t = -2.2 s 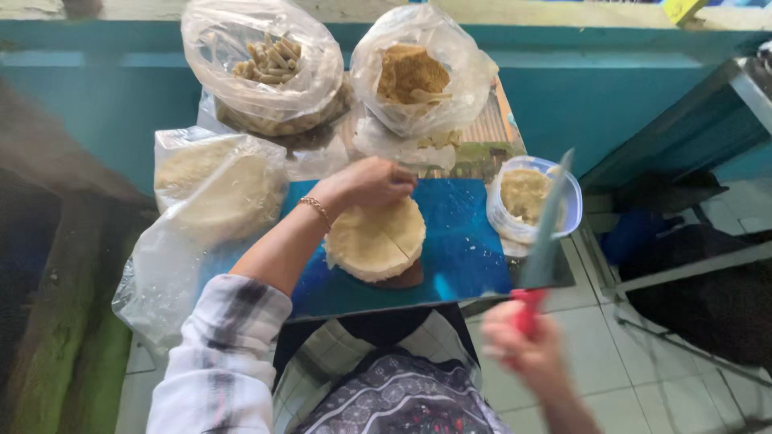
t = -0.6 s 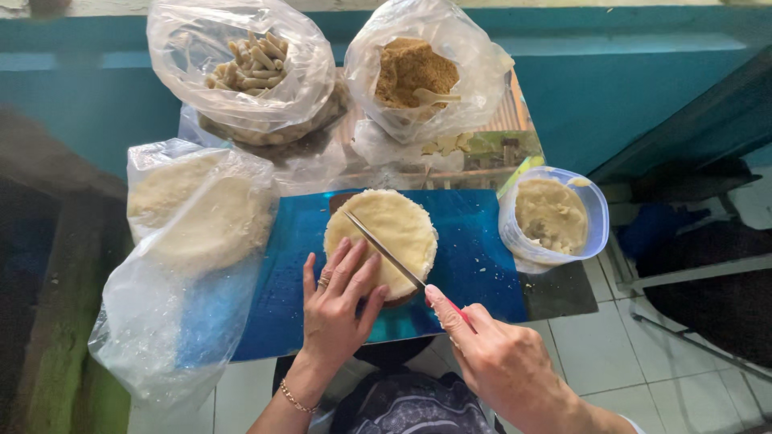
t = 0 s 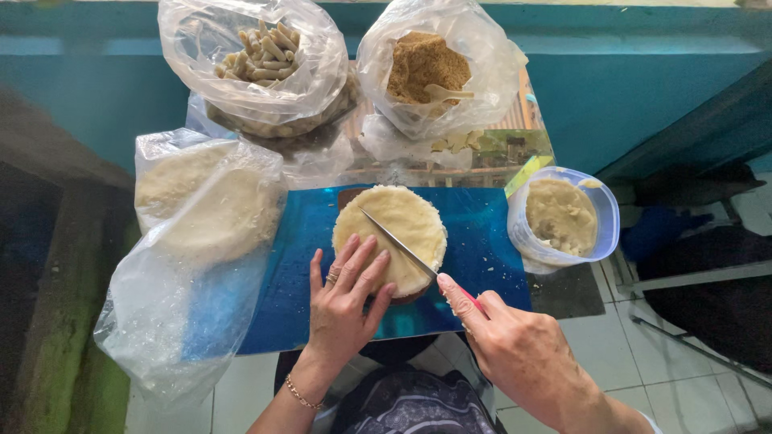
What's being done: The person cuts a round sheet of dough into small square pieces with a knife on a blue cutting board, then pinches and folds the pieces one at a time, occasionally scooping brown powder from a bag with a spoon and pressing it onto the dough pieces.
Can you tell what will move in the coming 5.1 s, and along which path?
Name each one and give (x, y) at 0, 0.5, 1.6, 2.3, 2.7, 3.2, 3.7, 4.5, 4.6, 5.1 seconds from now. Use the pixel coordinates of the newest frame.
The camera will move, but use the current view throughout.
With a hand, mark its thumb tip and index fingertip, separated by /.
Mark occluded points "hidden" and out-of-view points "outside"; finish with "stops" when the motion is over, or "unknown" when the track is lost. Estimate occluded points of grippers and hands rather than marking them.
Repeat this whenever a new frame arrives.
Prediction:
red-handled knife: (425, 268) (433, 289) (440, 260) (398, 255) (425, 276) (449, 307) (509, 369) (430, 274) (419, 260) (462, 320)
left hand: (391, 285)/(385, 254) (433, 244)/(435, 215) (395, 259)/(355, 216) (395, 264)/(355, 220) (409, 268)/(384, 215) (457, 261)/(451, 230) (453, 265)/(456, 227) (410, 262)/(383, 217) stops
right hand: (473, 328)/(439, 272) (479, 341)/(437, 287) (482, 327)/(473, 285) (445, 304)/(416, 260) (454, 329)/(431, 280) (487, 356)/(456, 306) outside/(545, 396) (461, 329)/(446, 286) (450, 309)/(432, 267) (508, 399)/(488, 344)

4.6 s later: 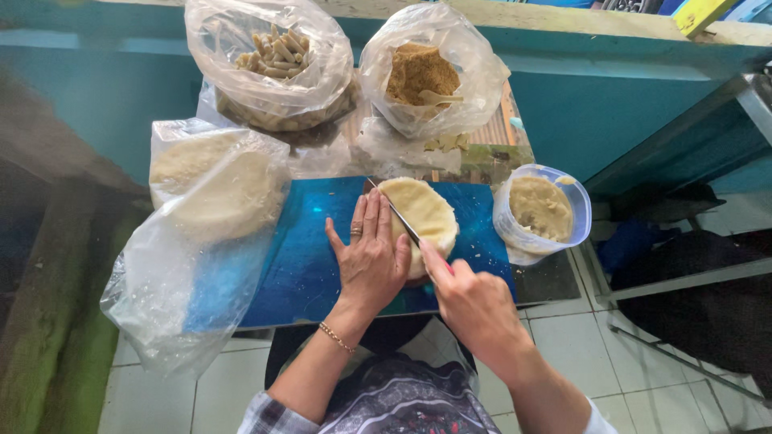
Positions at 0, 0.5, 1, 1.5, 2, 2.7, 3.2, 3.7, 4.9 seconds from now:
red-handled knife: (413, 234) (451, 287) (523, 254) (457, 193) (455, 200) (455, 200) (455, 200) (455, 200) (445, 193)
half-round stack of dough sheets: (391, 241) (391, 241) (395, 244) (384, 239) (366, 252) (306, 238) stops
stack of cut dough wedges: (426, 215) (426, 215) (426, 215) (426, 215) (426, 215) (410, 220) (431, 220) (428, 221) (399, 212)
left hand: (403, 237)/(380, 196) (403, 237)/(382, 196) (391, 207)/(366, 178) (383, 210)/(369, 202) (354, 245)/(336, 225) (311, 243)/(306, 235) (409, 194)/(393, 171) (404, 205)/(393, 188) (363, 226)/(355, 203)
right hand: (440, 279)/(425, 240) (492, 358)/(473, 307) (552, 320)/(551, 282) (467, 235)/(471, 205) (395, 282)/(391, 236) (389, 192)/(389, 169) (450, 242)/(465, 213) (442, 242)/(447, 210) (443, 202)/(455, 184)

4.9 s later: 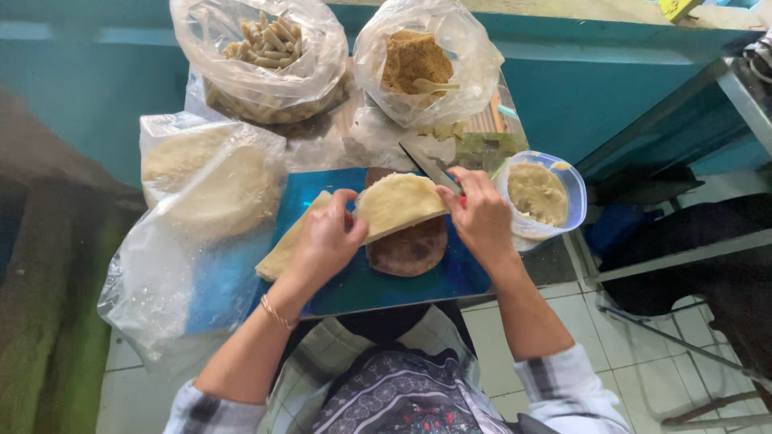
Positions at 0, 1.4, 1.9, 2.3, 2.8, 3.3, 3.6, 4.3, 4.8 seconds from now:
red-handled knife: (446, 184) (433, 217) (438, 225) (441, 236) (434, 236) (443, 238) (439, 233) (417, 211) (414, 213)
stack of cut dough wedges: (399, 204) (406, 203) (430, 199) (418, 210) (402, 203) (407, 203) (407, 202) (401, 197) (401, 198)
left hand: (365, 219)/(356, 195) (365, 236)/(364, 214) (387, 202)/(397, 187) (430, 205)/(433, 207) (440, 218)/(447, 210) (444, 207)/(451, 207) (444, 210)/(449, 206) (440, 201)/(447, 203) (436, 198)/(448, 204)
right hand: (443, 192)/(454, 175) (447, 280)/(444, 243) (450, 288)/(443, 243) (451, 293)/(443, 243) (447, 282)/(435, 239) (457, 288)/(443, 242) (442, 279)/(435, 241) (426, 251)/(421, 220) (424, 255)/(418, 222)

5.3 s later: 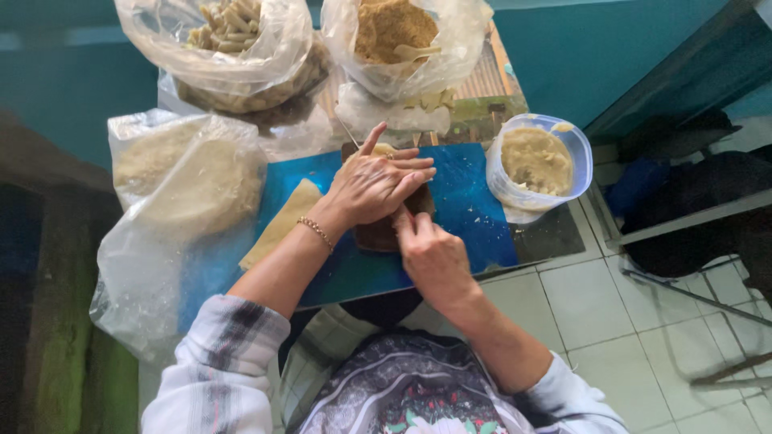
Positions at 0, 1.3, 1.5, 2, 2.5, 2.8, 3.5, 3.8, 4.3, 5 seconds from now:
red-handled knife: (386, 189) (449, 177) stops
stack of cut dough wedges: (379, 176) (374, 179) (396, 169) (407, 147) (399, 157) (388, 155) (385, 170) stops
quarter-round stack of dough sheets: hidden (353, 189) (353, 192) (330, 186) (319, 181) (301, 181) (307, 172) (313, 171) (317, 178) (310, 209)
left hand: (419, 177)/(431, 176) (368, 190)/(353, 174) (361, 192)/(351, 176) (327, 175)/(329, 163) (312, 166)/(319, 156) (290, 165)/(299, 156) (303, 157)/(309, 147) (309, 156)/(314, 146) (312, 163)/(318, 154) (304, 193)/(311, 185)
right hand: (410, 231)/(397, 199) (394, 170)/(393, 146) (399, 172)/(395, 153) (425, 136)/(418, 108) (402, 152)/(400, 128) (393, 150)/(388, 125) (385, 164)/(373, 150) (385, 166)/(379, 151) (384, 171)/(408, 156) (387, 170)/(417, 158)

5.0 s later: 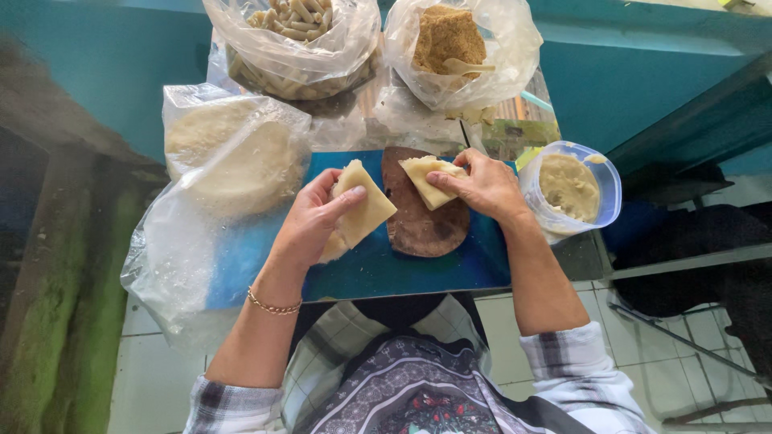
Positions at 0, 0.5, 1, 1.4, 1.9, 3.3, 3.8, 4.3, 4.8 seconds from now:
stack of cut dough wedges: (432, 181) (429, 191) (410, 233) (402, 233) (254, 416) (136, 336) (120, 286) (78, 295) (14, 361)
quarter-round stack of dough sheets: (361, 205) (361, 203) (383, 235) (381, 235) (242, 417) (126, 343) (113, 290) (68, 298) (6, 367)
clear plastic bag of round dough sheets: (224, 189) (224, 189) (224, 189) (224, 189) (224, 189) (225, 193) (218, 201) (230, 199) (182, 185)
left hand: (359, 189)/(362, 182) (360, 185)/(362, 180) (395, 198)/(405, 205) (380, 189)/(401, 206) outside/(267, 373) (127, 365)/(140, 263) (111, 292)/(145, 224) (64, 301)/(106, 251) outside/(15, 287)
right hand: (432, 178)/(458, 170) (437, 197)/(451, 171) (414, 238)/(399, 211) (405, 233)/(396, 204) (315, 293)/(318, 284) (283, 216)/(266, 216) (244, 285)/(231, 274) (277, 88)/(281, 82) (246, 246)/(255, 179)

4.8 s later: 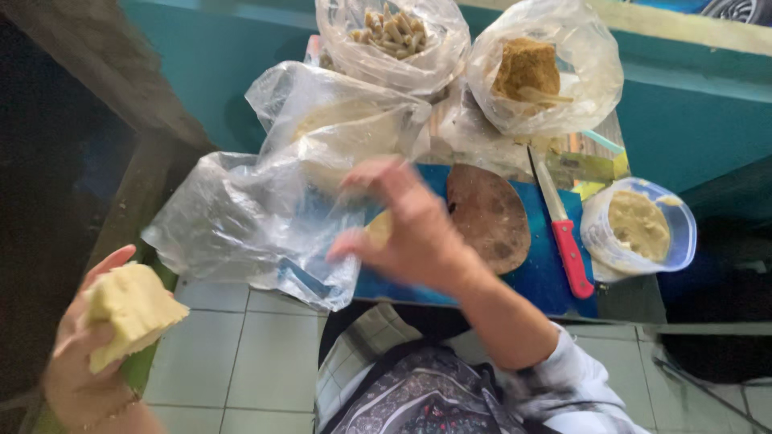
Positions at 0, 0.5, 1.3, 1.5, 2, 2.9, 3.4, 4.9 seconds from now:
stack of cut dough wedges: (131, 311) (292, 300) (336, 215) (336, 223) (335, 214) (335, 214) (335, 214) (329, 208)
quarter-round stack of dough sheets: (124, 316) (281, 302) (330, 218) (332, 226) (334, 221) (334, 221) (334, 221) (328, 213)
clear plastic bag of round dough sheets: (302, 181) (317, 179) (334, 178) (331, 179) (318, 183) (317, 190) (314, 190) (326, 174)
left hand: (113, 324)/(136, 249) (268, 309)/(333, 248) (311, 212)/(323, 188) (335, 205)/(342, 185) (302, 242)/(283, 212) (340, 288)/(302, 236) (341, 328)/(310, 268) (330, 211)/(317, 198)
right hand: (342, 241)/(361, 183) (370, 259)/(371, 251) (375, 278)/(374, 273) (362, 285)/(361, 279) (321, 326)/(324, 289) (403, 212)/(414, 165) (366, 293)/(319, 263) (408, 212)/(426, 187)

